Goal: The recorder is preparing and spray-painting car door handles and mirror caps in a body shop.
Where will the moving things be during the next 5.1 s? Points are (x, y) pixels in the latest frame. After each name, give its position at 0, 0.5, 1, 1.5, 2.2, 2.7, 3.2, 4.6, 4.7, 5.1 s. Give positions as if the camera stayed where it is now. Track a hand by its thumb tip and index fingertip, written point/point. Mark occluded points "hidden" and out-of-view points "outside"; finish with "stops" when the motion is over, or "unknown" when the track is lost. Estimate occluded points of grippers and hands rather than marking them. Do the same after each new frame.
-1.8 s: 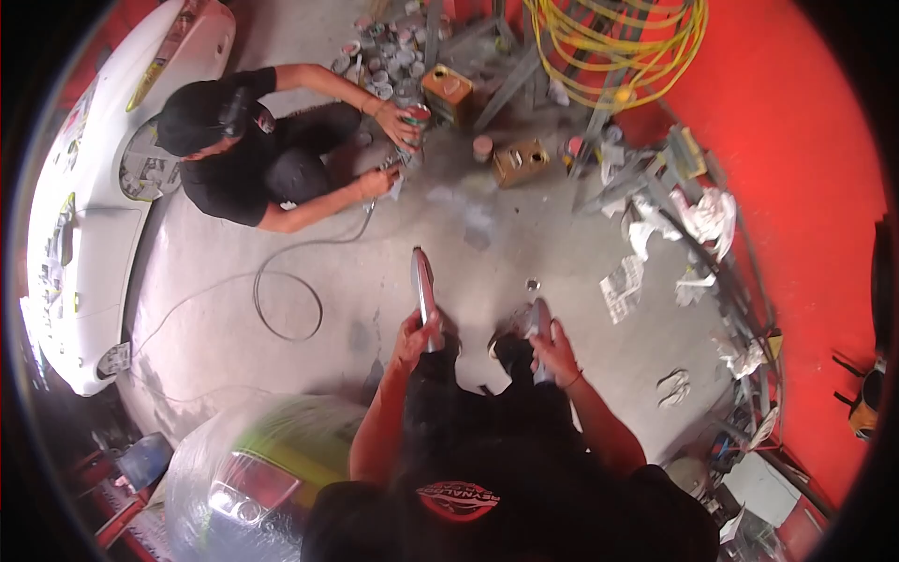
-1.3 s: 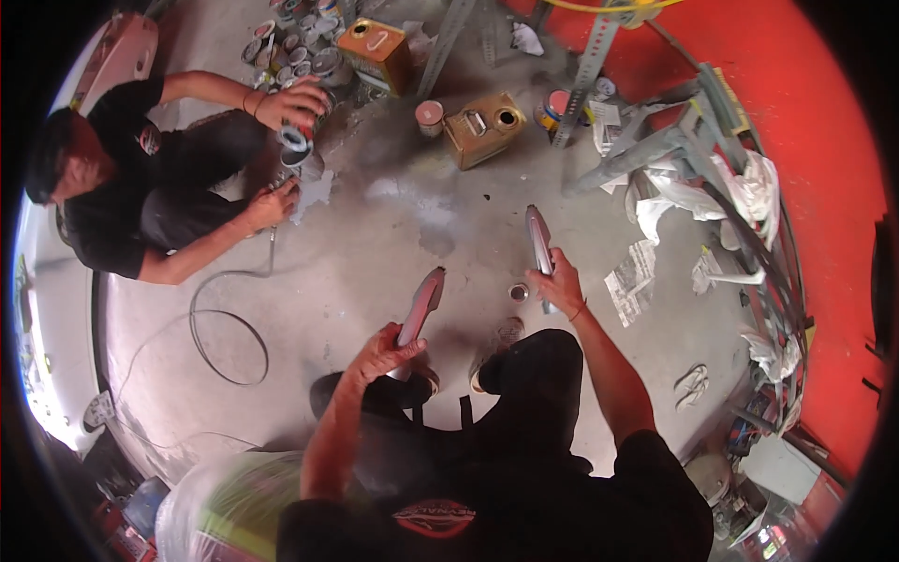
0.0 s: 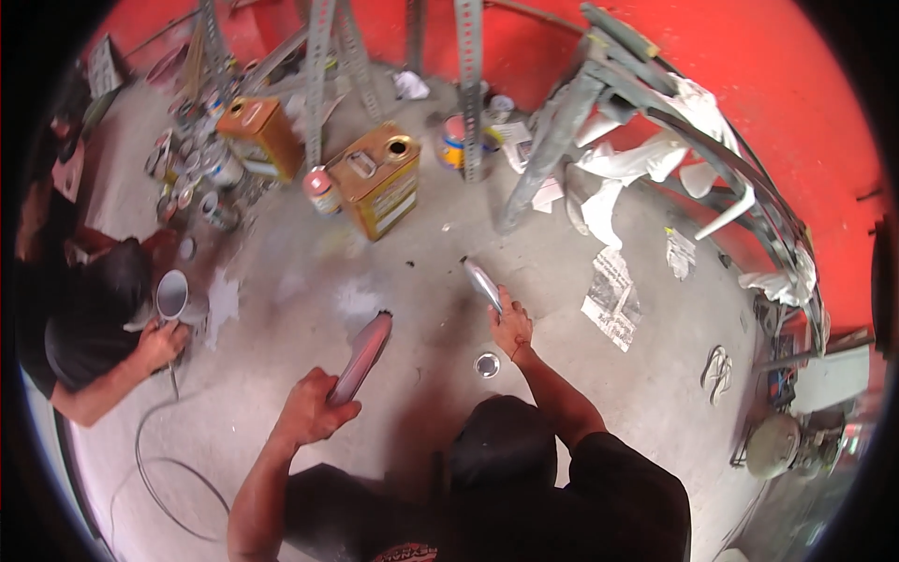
silver car door handle: (361, 358) (364, 358) (368, 361) (348, 319) (375, 338) (350, 328) (260, 336) (397, 280) (426, 273) (465, 265)
silver car door handle: (486, 288) (504, 228) (498, 233) (505, 240) stops
metal paint spray gun with air hose: (171, 312) (171, 312) (171, 312) (171, 312) (171, 312) (171, 312) (171, 312) (434, 366) (465, 350) (537, 335)
left hand: (357, 407)/(342, 394) (357, 407)/(338, 399) (364, 403)/(346, 394) (364, 355)/(361, 351) (393, 386)/(394, 357) (371, 380)/(361, 375) (299, 413)/(286, 385) (418, 358)/(406, 321) (446, 347)/(431, 308) (493, 326)/(476, 315)
right hand: (495, 308)/(507, 285) (509, 245)/(518, 229) (511, 252)/(526, 241) (433, 298)/(433, 292) (451, 294)/(447, 280) (500, 277)/(510, 276) (484, 290)/(496, 268) (490, 363)/(430, 327) (516, 354)/(455, 309) (574, 343)/(525, 279)

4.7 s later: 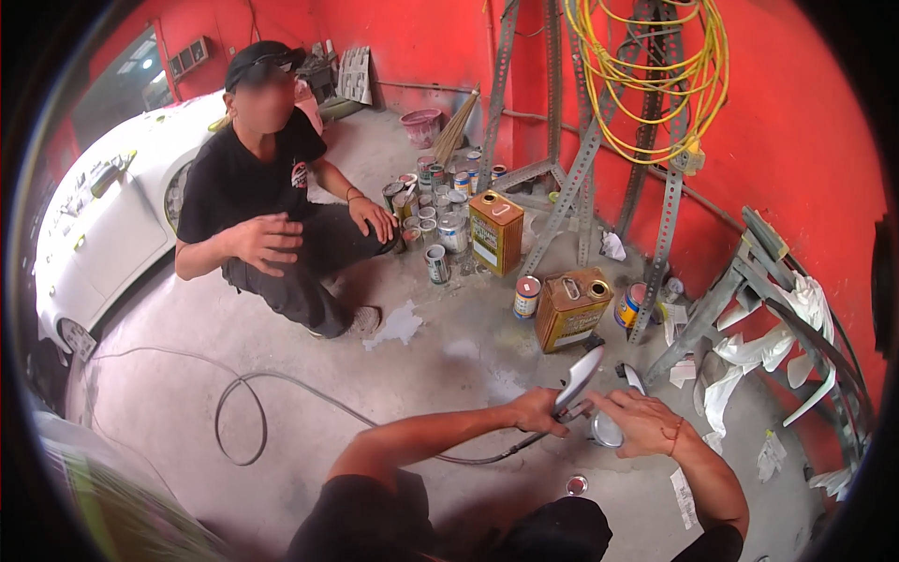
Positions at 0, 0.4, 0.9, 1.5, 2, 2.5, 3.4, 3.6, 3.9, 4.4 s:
silver car door handle: (577, 381) (603, 389) (596, 398) (592, 367) (594, 388) (633, 441) (590, 456) (597, 464) (598, 459) (596, 453)
metal paint spray gun with air hose: (594, 420) (638, 432) (634, 435) (646, 385) (659, 408) (734, 430) (711, 493) stops
left hand: (565, 438)/(566, 409) (602, 442)/(593, 431) (603, 447)/(589, 441) (623, 408)/(612, 413) (626, 422)/(619, 423) (647, 472)/(649, 471) (594, 486)/(591, 487) (600, 493)/(595, 495) (604, 485)/(599, 488) (605, 478)/(599, 483)
right hand: (617, 451)/(594, 400) (658, 460)/(646, 396) (634, 443)/(643, 406) (585, 440)/(609, 415) (612, 444)/(622, 429) (695, 433)/(688, 443) (675, 493)/(662, 503) (674, 492)/(660, 504) (676, 491)/(660, 504) (676, 493)/(668, 496)

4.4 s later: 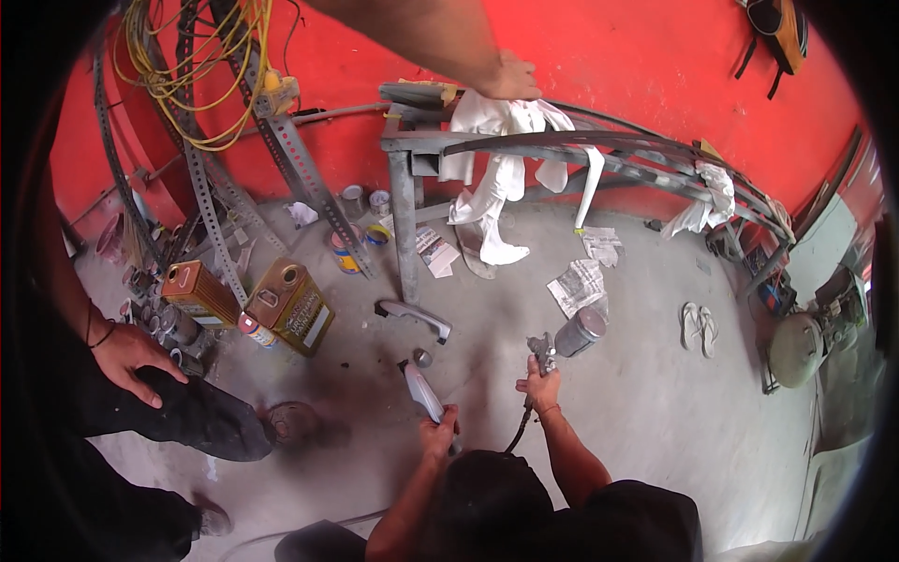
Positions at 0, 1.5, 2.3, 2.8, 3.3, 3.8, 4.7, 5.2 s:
silver car door handle: (426, 395) (424, 404) (422, 402) (423, 402) (428, 400) (428, 396) (249, 422) (185, 408)
metal paint spray gun with air hose: (559, 344) (579, 362) (570, 358) (569, 358) (572, 362) (575, 362) (558, 361) (552, 363)
left hand: (454, 406)/(456, 412) (450, 409)/(450, 413) (450, 410)/(450, 413) (451, 412)/(451, 413) (455, 414)/(455, 416) (455, 412)/(457, 413) (255, 437)/(218, 394) unknown
right hand: (533, 357)/(531, 363) (553, 369)/(548, 389) (543, 370)/(542, 390) (543, 372)/(541, 385) (544, 377)/(543, 391) (546, 376)/(545, 392) (535, 376)/(535, 393) (529, 380)/(528, 387)

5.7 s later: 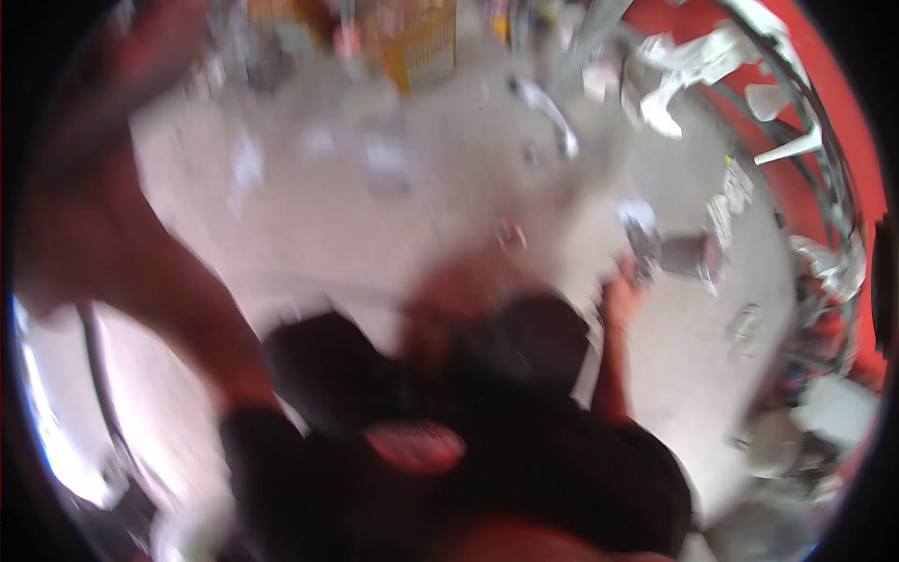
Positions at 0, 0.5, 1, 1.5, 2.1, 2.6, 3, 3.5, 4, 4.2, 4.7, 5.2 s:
silver car door handle: (126, 77) (100, 69) hidden (274, 223) (276, 330) (367, 330) (309, 291) (352, 148) (340, 172) (341, 170) (350, 167) (349, 165)
metal paint spray gun with air hose: (660, 253) (636, 245) (626, 240) (622, 247) (644, 252) (639, 241) (640, 260) (528, 184) (463, 135) (468, 137) (468, 156) (478, 152)
black-framed eyeglasses: hidden outside (572, 158) hidden hidden hidden hidden hidden hidden hidden hidden hidden
right hand: (611, 253)/(609, 260) (607, 248)/(595, 259) (600, 239)/(588, 251) (597, 251)/(586, 263) (612, 253)/(600, 264) (606, 242)/(594, 251) (606, 261)/(595, 270) (504, 243)/(496, 228) (433, 200)/(442, 202) (441, 195)/(441, 196) (442, 210)/(447, 190) (449, 202)/(448, 183)

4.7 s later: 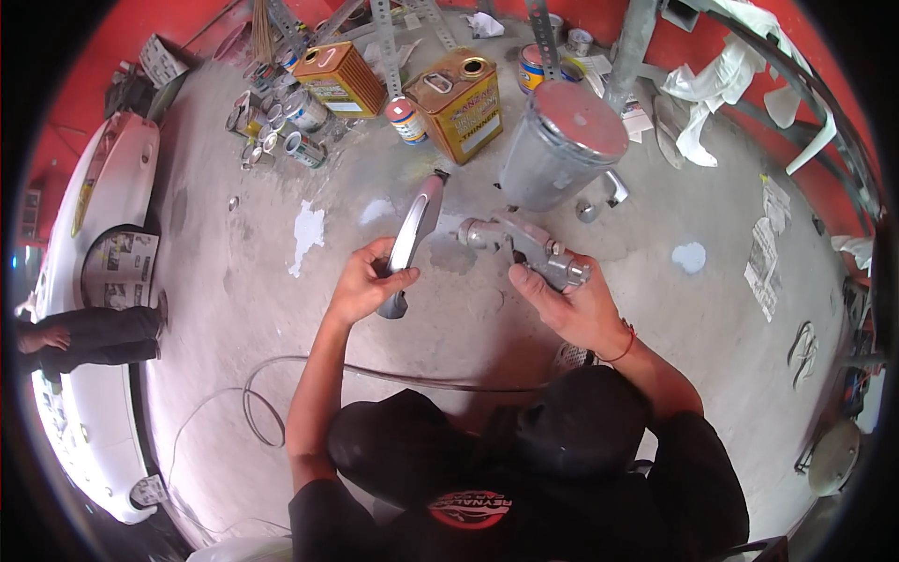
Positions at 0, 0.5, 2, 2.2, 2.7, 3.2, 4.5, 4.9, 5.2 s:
metal paint spray gun with air hose: (534, 215) (543, 210) (556, 210) (559, 212) (569, 204) (555, 205) (550, 205) (529, 221) (566, 200)
left hand: (415, 275)/(411, 251) (406, 273)/(399, 241) (384, 242)/(406, 245) (403, 267)/(402, 241) (402, 270)/(395, 238) (403, 272)/(394, 238) (408, 276)/(399, 244) unknown
right hand: (516, 273)/(516, 252) (521, 264)/(516, 245) (528, 265)/(526, 256) (531, 267)/(527, 249) (542, 253)/(543, 213) (534, 257)/(528, 211) (526, 260)/(524, 234) (518, 278)/(505, 241) (535, 252)/(534, 212)

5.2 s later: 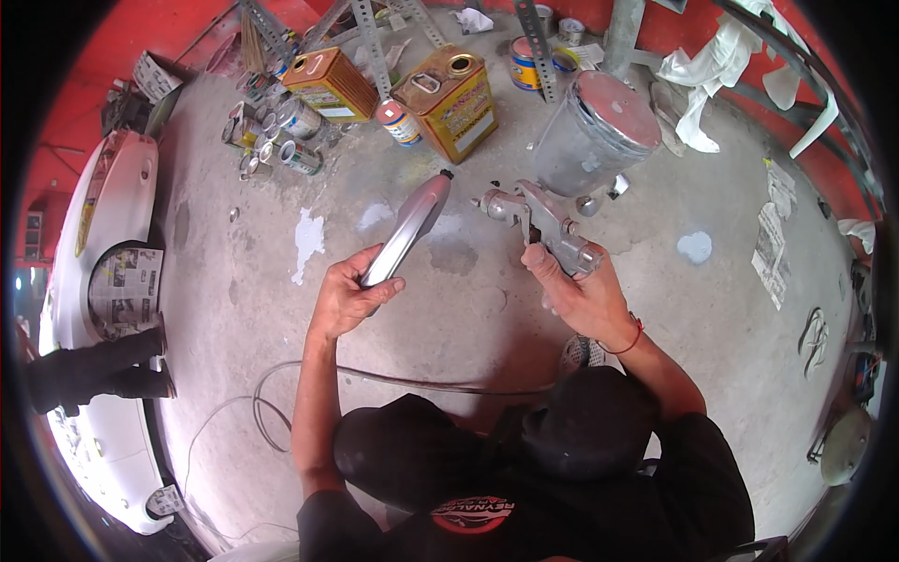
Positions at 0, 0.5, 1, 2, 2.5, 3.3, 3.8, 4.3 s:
silver car door handle: (403, 236) (403, 235) (397, 240) (410, 237) (409, 235) (449, 256) (427, 221) (369, 253)
metal paint spray gun with air hose: (559, 197) (552, 199) (525, 215) (527, 211) (540, 204) (523, 163) (534, 163) (544, 220)
left hand: (403, 284)/(395, 249) (402, 282)/(394, 249) (384, 252)/(394, 256) (399, 258)/(403, 252) (398, 258)/(401, 249) (498, 254)/(495, 249) (457, 233)/(441, 217) (368, 289)/(358, 266)
right hand: (528, 254)/(527, 211) (525, 253)/(522, 245) (510, 278)/(498, 231) (509, 263)/(504, 235) (513, 258)/(510, 227) (494, 196)/(502, 203) (507, 199)/(511, 201) (539, 264)/(527, 242)

